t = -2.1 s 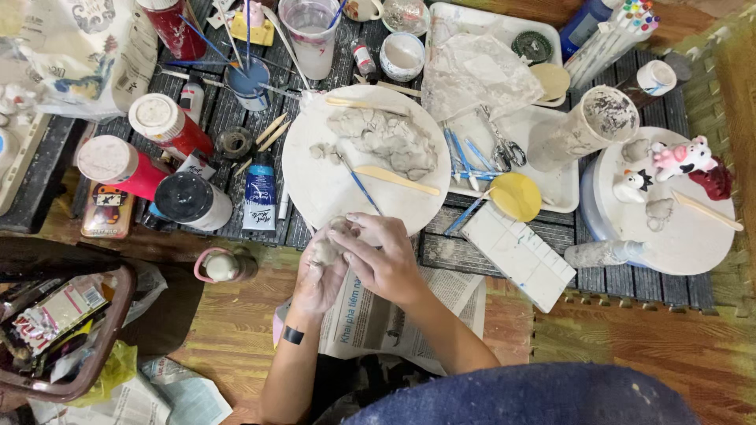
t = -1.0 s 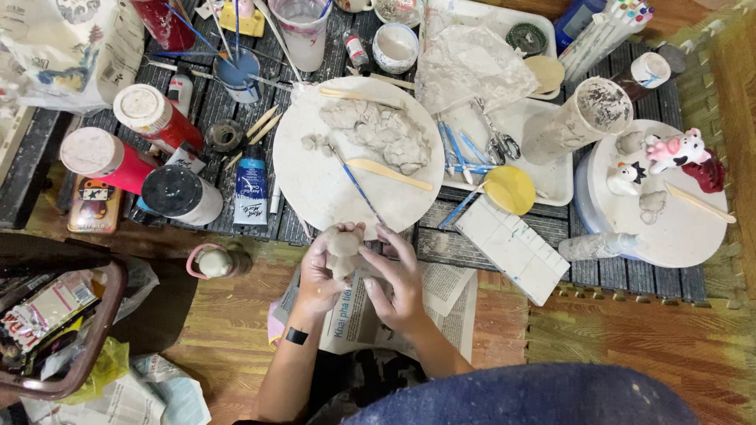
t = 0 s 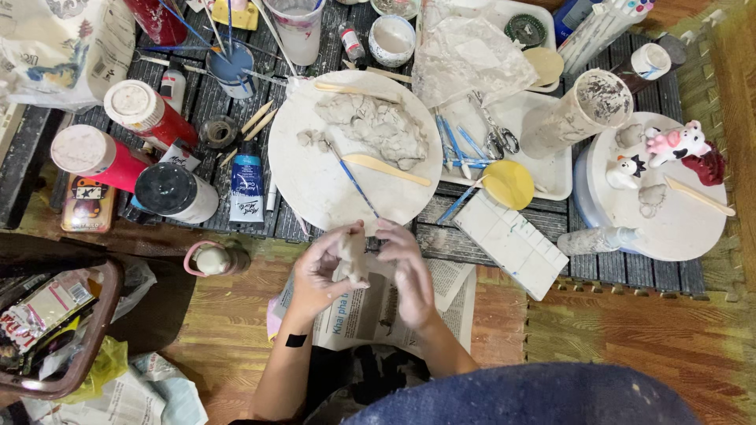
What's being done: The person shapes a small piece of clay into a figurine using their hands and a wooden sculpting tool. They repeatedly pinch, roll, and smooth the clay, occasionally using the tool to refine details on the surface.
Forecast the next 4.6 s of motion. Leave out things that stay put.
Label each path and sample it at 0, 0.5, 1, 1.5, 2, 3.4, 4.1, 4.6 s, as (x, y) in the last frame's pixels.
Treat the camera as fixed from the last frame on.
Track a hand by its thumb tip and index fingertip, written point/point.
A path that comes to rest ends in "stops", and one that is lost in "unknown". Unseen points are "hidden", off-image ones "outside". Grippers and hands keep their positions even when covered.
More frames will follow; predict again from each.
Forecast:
left hand: (367, 286)/(348, 230) (371, 272)/(343, 228) (363, 275)/(309, 216) (366, 273)/(314, 226) (364, 265)/(329, 234) (362, 257)/(336, 231) (365, 257)/(341, 243) (363, 257)/(341, 247)
right hand: (396, 266)/(379, 256) (371, 269)/(368, 250) (373, 275)/(370, 250) (374, 276)/(367, 256) (373, 273)/(371, 253) (368, 270)/(375, 247) stops

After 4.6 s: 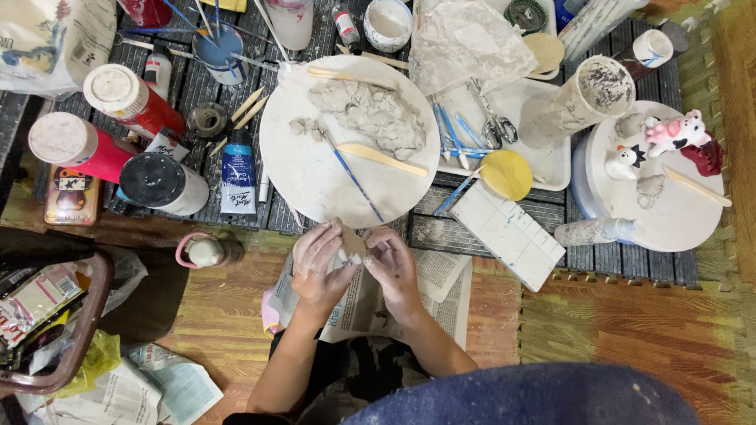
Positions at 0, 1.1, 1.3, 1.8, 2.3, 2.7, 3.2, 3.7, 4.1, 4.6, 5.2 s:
small gray clay figurine: (350, 244) (352, 244) (351, 243) (350, 241) (348, 242) (350, 243) (356, 247) (349, 240) (327, 235) (328, 241) (345, 232)
left hand: (361, 249)/(338, 239) (369, 254)/(334, 233) (368, 254)/(334, 233) (371, 258)/(333, 225) (371, 259)/(335, 224) (370, 260)/(334, 229) (369, 256)/(340, 236) (372, 265)/(329, 222) (351, 268)/(302, 207) (350, 275)/(309, 217) (361, 260)/(329, 205)
right hand: (365, 261)/(370, 246) (374, 259)/(375, 252) (370, 267)/(377, 247) (372, 270)/(378, 241) (371, 266)/(376, 241) (371, 266)/(376, 240) (369, 270)/(376, 243) (387, 248)/(391, 235) (392, 147)/(414, 105) (389, 127)/(407, 96) (368, 260)/(373, 239)

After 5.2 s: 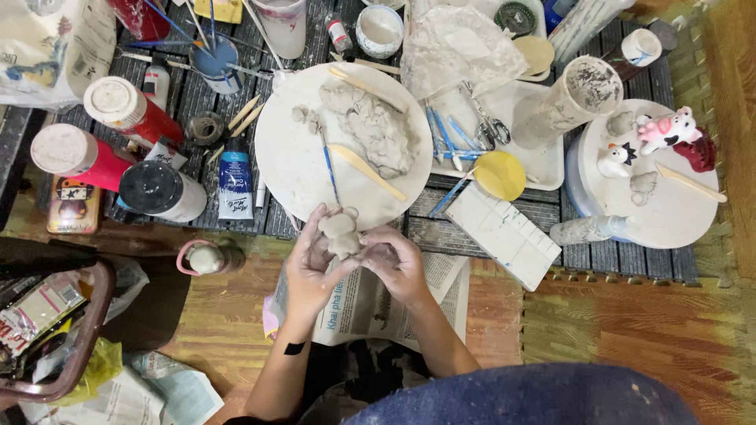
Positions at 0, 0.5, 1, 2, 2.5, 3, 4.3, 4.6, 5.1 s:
small gray clay figurine: (340, 233) (347, 231) (343, 237) (336, 240) (340, 237) (348, 244) (352, 246) (350, 243) (355, 237)
left hand: (357, 261)/(324, 206) (360, 259)/(325, 209) (359, 258)/(320, 224) (354, 259)/(313, 235) (358, 258)/(317, 228) (365, 258)/(333, 227) (365, 261)/(339, 231) (362, 258)/(336, 225) (373, 264)/(339, 216)

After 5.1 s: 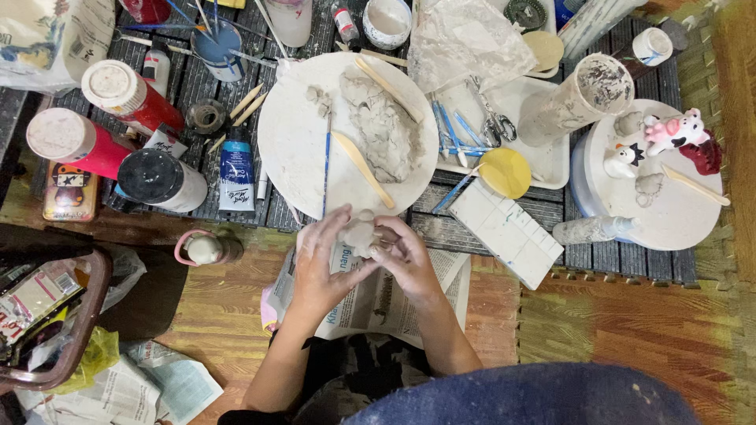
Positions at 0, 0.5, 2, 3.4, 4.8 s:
left hand: (378, 262)/(346, 212) (359, 246)/(341, 215) (351, 241)/(344, 218) (354, 247)/(335, 222) (359, 260)/(342, 226)
right hand: (374, 249)/(372, 222) (377, 243)/(390, 213) (380, 237)/(378, 221) (375, 250)/(375, 221) (377, 257)/(372, 239)

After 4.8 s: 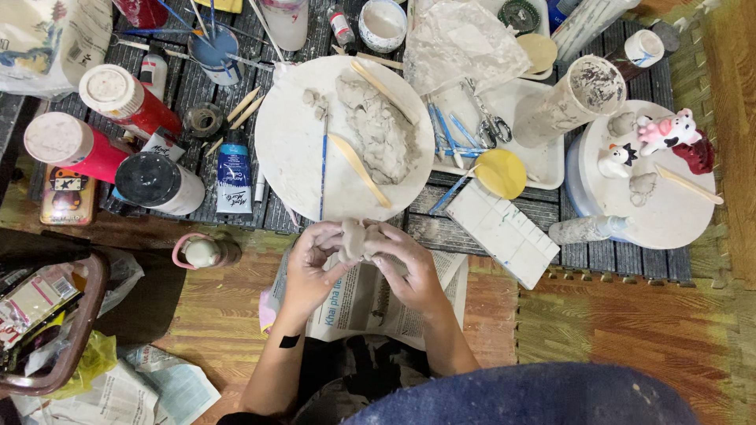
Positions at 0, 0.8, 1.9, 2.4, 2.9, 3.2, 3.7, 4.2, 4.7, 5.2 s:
small gray clay figurine: (353, 240) (368, 242) (368, 248) (367, 241) (370, 233) (370, 235) (369, 231) stops
left hand: (356, 262)/(339, 229) (370, 260)/(346, 232) (378, 270)/(364, 222) (378, 268)/(348, 220) (366, 260)/(350, 231) (372, 263)/(356, 236) (366, 260)/(349, 231) (365, 260)/(351, 228) (356, 249)/(353, 231) (366, 251)/(353, 234)
right hand: (374, 259)/(369, 241) (366, 264)/(365, 227) (393, 241)/(366, 237) (389, 233)/(381, 222) (392, 233)/(385, 213) (387, 234)/(383, 216) (388, 234)/(385, 218) (384, 235)/(386, 221) (380, 236)/(379, 212) (373, 235)/(382, 205)

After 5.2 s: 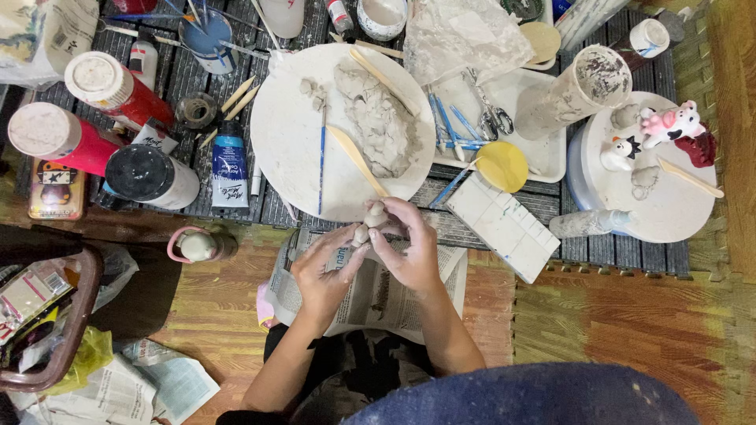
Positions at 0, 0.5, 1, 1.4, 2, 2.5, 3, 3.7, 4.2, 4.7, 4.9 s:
small gray clay figurine: (370, 222) (367, 221) (366, 221) (352, 223) (295, 214) (300, 179) (327, 158) stops
thin blue paintbrush: (323, 158) (323, 158) (323, 158) (323, 158) (329, 161) (444, 94) (415, 12) outside outside (404, 139) (396, 149)
left hand: (366, 247)/(353, 229) (364, 246)/(353, 226) (365, 246)/(353, 227) (358, 255)/(334, 208) (306, 237)/(276, 199) (278, 191)/(282, 164) (292, 172)/(308, 146) (297, 175)/(307, 148) (288, 167)/(306, 142) (297, 168)/(304, 144) (302, 171)/(307, 146)
right hand: (373, 230)/(382, 200) (373, 232)/(379, 194) (382, 223)/(375, 193) (381, 213)/(367, 194) (336, 209)/(322, 203) (459, 86)/(472, 72) outside outside outside (417, 128)/(410, 134) (408, 143)/(403, 144)

